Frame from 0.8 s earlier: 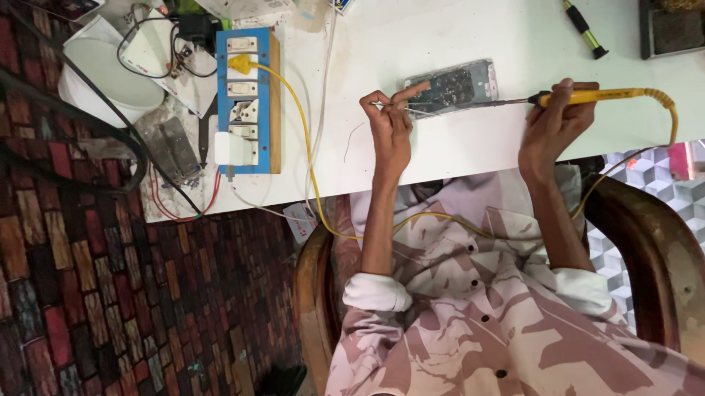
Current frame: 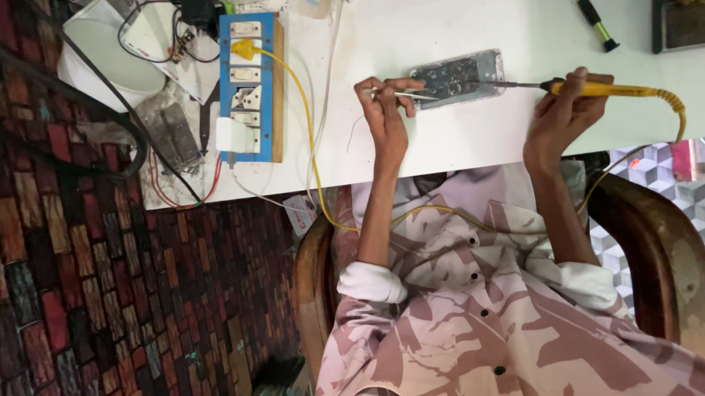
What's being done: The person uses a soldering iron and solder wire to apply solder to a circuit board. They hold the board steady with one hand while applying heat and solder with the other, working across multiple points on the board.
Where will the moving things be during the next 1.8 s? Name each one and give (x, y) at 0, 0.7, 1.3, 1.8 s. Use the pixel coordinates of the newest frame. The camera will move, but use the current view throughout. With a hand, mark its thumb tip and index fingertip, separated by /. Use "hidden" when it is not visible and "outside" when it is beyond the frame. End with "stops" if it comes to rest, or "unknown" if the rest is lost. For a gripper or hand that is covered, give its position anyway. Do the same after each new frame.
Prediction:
yellow soldering iron: (580, 88) (577, 93) (572, 101) (572, 106)
thin metal tweezers: (405, 95) (418, 86) (414, 93) (419, 102)
left hand: (384, 84)/(387, 86) (403, 72)/(417, 76) (401, 83)/(414, 88) (407, 92)/(422, 102)
right hand: (583, 70)/(575, 82) (575, 73)/(566, 86) (569, 84)/(562, 96) (566, 88)/(560, 99)

